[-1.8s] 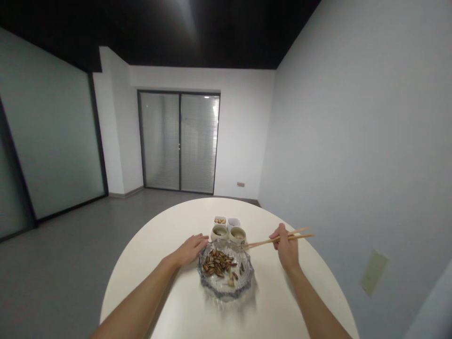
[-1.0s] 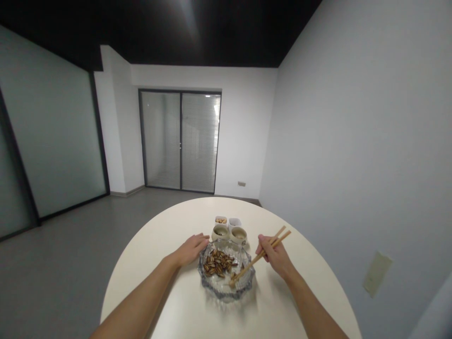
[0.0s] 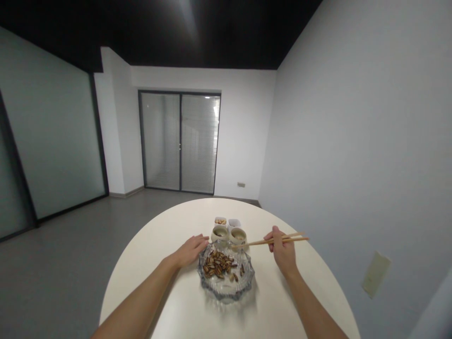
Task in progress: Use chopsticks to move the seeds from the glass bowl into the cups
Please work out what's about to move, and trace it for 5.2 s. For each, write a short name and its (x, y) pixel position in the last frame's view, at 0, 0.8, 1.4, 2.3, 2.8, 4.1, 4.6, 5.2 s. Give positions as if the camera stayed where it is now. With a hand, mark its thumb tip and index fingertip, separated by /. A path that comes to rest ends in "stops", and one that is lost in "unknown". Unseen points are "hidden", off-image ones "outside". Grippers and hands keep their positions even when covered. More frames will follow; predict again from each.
pair of wooden chopsticks: (272, 242) (276, 238) (270, 247) (262, 253) (267, 246) (271, 241) (260, 251) (258, 249)
right hand: (274, 226)/(264, 240) (279, 225)/(268, 236) (274, 228)/(266, 246) (260, 235)/(256, 255) (271, 228)/(263, 245) (272, 229)/(262, 239) (256, 235)/(252, 253) (254, 235)/(250, 252)

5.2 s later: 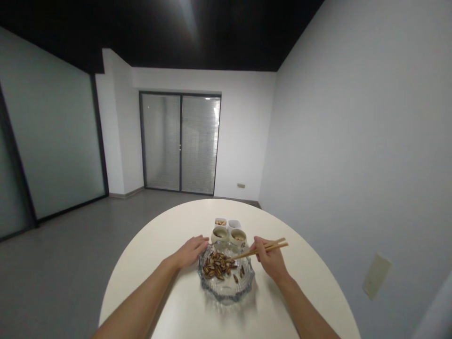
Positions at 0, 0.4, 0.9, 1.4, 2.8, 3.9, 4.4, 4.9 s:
pair of wooden chopsticks: (258, 250) (262, 247) (268, 234) (267, 237) (258, 254) (257, 263) (257, 260) (258, 253)
right hand: (254, 236)/(250, 253) (262, 233)/(254, 247) (270, 224)/(260, 230) (264, 226)/(256, 233) (251, 241)/(254, 260) (249, 251)/(258, 269) (249, 249)/(255, 267) (249, 241)/(256, 258)

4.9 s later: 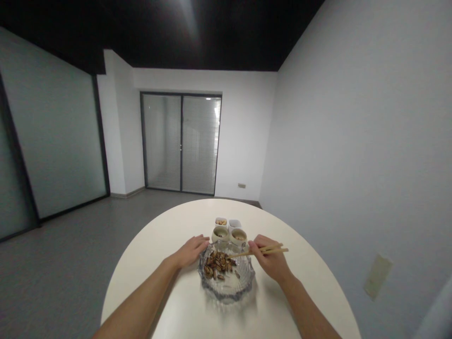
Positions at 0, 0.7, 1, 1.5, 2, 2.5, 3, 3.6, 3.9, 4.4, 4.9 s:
pair of wooden chopsticks: (258, 252) (261, 250) (260, 250) (260, 249) (259, 248) (263, 241) (266, 235) (271, 238) (264, 243) (250, 251) (245, 256)
right hand: (249, 240)/(256, 258) (257, 236)/(266, 252) (257, 235)/(268, 251) (260, 233)/(268, 249) (261, 232)/(266, 249) (271, 228)/(270, 241) (271, 226)/(270, 241) (274, 227)/(273, 242) (268, 231)/(270, 247) (254, 237)/(259, 252) (245, 243)/(254, 259)

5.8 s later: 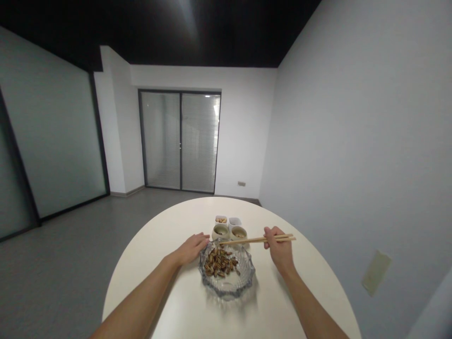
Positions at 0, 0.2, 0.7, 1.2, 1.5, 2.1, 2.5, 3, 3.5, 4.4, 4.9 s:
pair of wooden chopsticks: (258, 240) (261, 235) (269, 229) (270, 230) (262, 242) (253, 247) (254, 244) (252, 247) (258, 242) (254, 245) (253, 246)
right hand: (265, 227)/(266, 240) (272, 224)/(270, 237) (277, 220)/(273, 232) (276, 221)/(273, 231) (271, 225)/(266, 238) (259, 230)/(256, 243) (261, 230)/(257, 241) (257, 231)/(253, 244) (263, 229)/(259, 240) (255, 232)/(259, 245) (254, 235)/(257, 247)

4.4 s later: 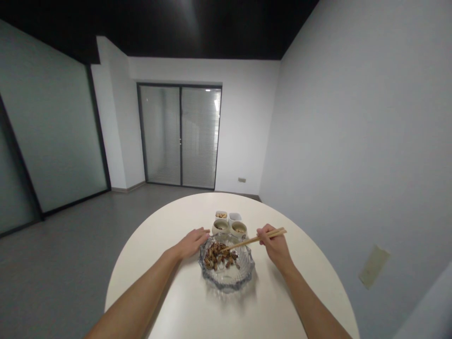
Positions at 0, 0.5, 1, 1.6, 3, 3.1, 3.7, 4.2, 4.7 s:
pair of wooden chopsticks: (254, 240) (253, 241) (253, 242) (268, 227) (250, 242) (248, 242) (253, 239) (271, 228) (266, 225)
right hand: (255, 227)/(259, 240) (255, 230)/(257, 242) (257, 228)/(255, 241) (274, 220)/(268, 229) (252, 229)/(254, 242) (250, 230)/(253, 242) (256, 227)/(256, 240) (277, 220)/(272, 229) (269, 219)/(267, 225)

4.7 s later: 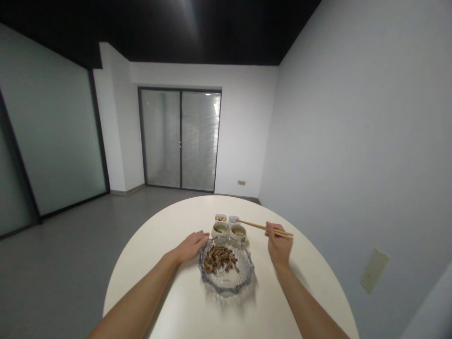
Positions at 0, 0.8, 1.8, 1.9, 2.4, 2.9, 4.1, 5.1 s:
pair of wooden chopsticks: (265, 228) (267, 229) (261, 242) (259, 242) (260, 241) (258, 239) (266, 230) (268, 230)
right hand: (268, 222)/(266, 228) (270, 223)/(267, 230) (260, 229)/(260, 242) (260, 229)/(260, 243) (265, 227)/(262, 241) (262, 228)/(258, 239) (272, 224)/(266, 229) (273, 224)/(267, 230)

